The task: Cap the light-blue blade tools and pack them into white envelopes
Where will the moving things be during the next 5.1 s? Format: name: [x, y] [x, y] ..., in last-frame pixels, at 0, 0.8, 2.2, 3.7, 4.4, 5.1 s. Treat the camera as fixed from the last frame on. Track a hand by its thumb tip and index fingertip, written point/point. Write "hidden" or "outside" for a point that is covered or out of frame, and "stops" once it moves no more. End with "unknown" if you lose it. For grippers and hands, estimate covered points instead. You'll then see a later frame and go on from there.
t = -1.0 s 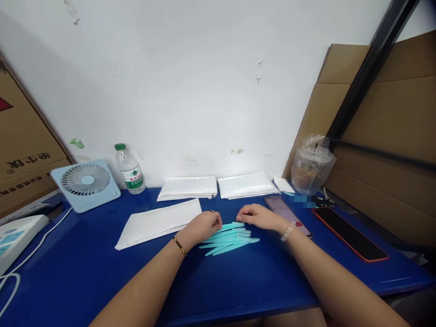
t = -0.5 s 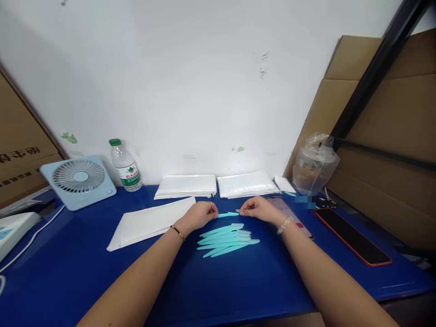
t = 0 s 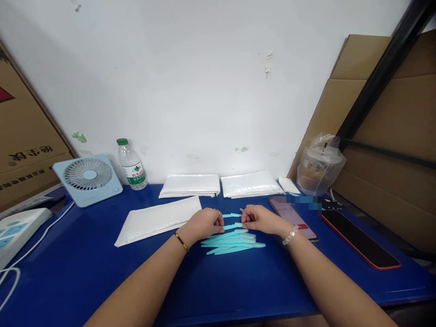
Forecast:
left hand: [223, 231]/[221, 229] [226, 228]/[223, 224] [227, 229]/[223, 223] [230, 233]/[227, 234] [226, 237]/[223, 237] [225, 225]/[223, 214]
right hand: [245, 227]/[245, 226] [242, 229]/[244, 228] [249, 233]/[250, 229] [245, 225]/[246, 226] [243, 232]/[243, 229] [260, 251]/[259, 246]

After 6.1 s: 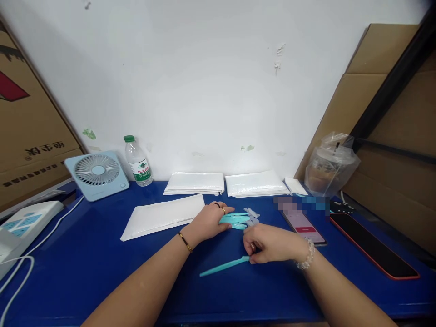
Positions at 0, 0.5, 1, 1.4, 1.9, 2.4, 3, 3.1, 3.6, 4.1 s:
left hand: [232, 225]/[236, 211] [228, 209]/[229, 221] [225, 206]/[224, 214] [228, 209]/[228, 215] [221, 210]/[223, 205] [219, 210]/[218, 216] [222, 209]/[220, 216] [223, 209]/[221, 215] [224, 216]/[222, 214] [222, 212]/[221, 214]
right hand: [254, 263]/[254, 257] [256, 210]/[254, 210] [257, 200]/[255, 202] [248, 204]/[247, 209] [254, 210]/[255, 212] [255, 207]/[254, 210] [253, 200]/[256, 207] [251, 201]/[252, 207] [255, 208]/[250, 207] [252, 205]/[250, 207]

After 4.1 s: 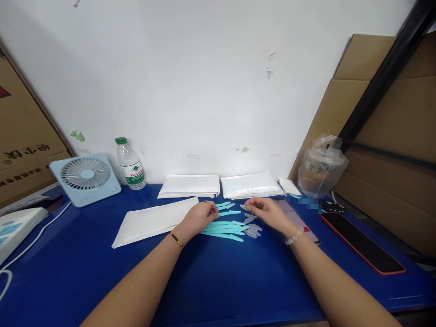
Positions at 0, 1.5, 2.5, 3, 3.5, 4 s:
left hand: [218, 215]/[217, 217] [217, 213]/[215, 214] [223, 221]/[222, 218] [224, 226]/[220, 226] [224, 219]/[220, 221] [224, 215]/[223, 212]
right hand: [247, 207]/[245, 208] [246, 205]/[246, 208] [252, 216]/[253, 215] [250, 212]/[251, 214] [245, 215]/[246, 216] [241, 214]/[241, 215]

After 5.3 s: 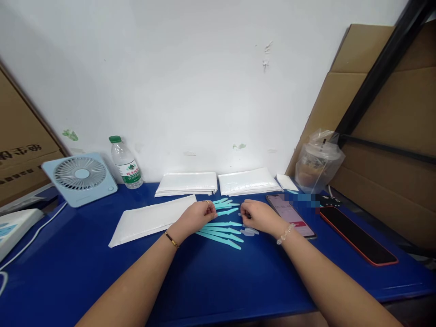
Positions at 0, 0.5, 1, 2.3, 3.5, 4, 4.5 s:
left hand: [217, 215]/[214, 216] [215, 211]/[212, 213] [215, 211]/[213, 213] [219, 213]/[215, 216] [219, 227]/[218, 228] [219, 222]/[218, 224] [222, 233]/[219, 232]
right hand: [246, 216]/[245, 217] [243, 202]/[242, 204] [242, 200]/[241, 205] [245, 210]/[246, 211] [245, 223]/[245, 223] [236, 223]/[237, 224] [256, 236]/[254, 234]

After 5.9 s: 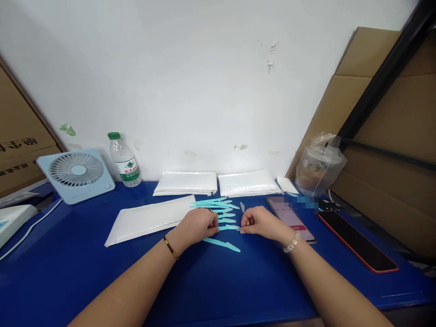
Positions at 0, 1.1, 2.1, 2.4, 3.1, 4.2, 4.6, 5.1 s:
bunch of light-blue blade tools: [219, 213] [219, 213] [228, 222] [230, 226] [229, 226] [166, 253] [148, 262] [191, 258]
left hand: [218, 230]/[215, 230] [215, 217]/[214, 220] [221, 230]/[224, 218] [217, 228]/[222, 225] [225, 227]/[223, 221] [232, 216]/[221, 218] [230, 217]/[219, 225] [238, 261]/[235, 239]
right hand: [240, 231]/[243, 230] [241, 213]/[239, 214] [235, 233]/[225, 207] [237, 230]/[230, 222] [235, 228]/[228, 219] [187, 199]/[200, 190] [185, 199]/[191, 199] [218, 221]/[214, 223]

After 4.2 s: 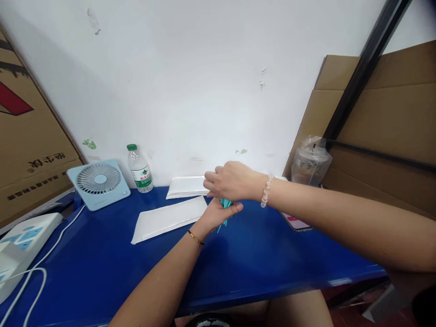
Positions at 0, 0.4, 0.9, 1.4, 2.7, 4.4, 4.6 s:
white padded envelope: [169, 218] [169, 218] [169, 218] [175, 221] hidden [208, 199] [204, 198]
bunch of light-blue blade tools: [225, 205] [224, 209] [240, 211] [253, 200] [246, 195] [206, 199] [204, 197]
left hand: [243, 205]/[234, 209] [241, 208]/[232, 215] [252, 240]/[247, 225] [195, 222]/[199, 202] unknown
right hand: [208, 194]/[215, 187] [208, 192]/[210, 194] [233, 209]/[230, 212] [242, 193]/[240, 195] [229, 198]/[227, 208] [225, 210]/[210, 193] [221, 201]/[220, 201]

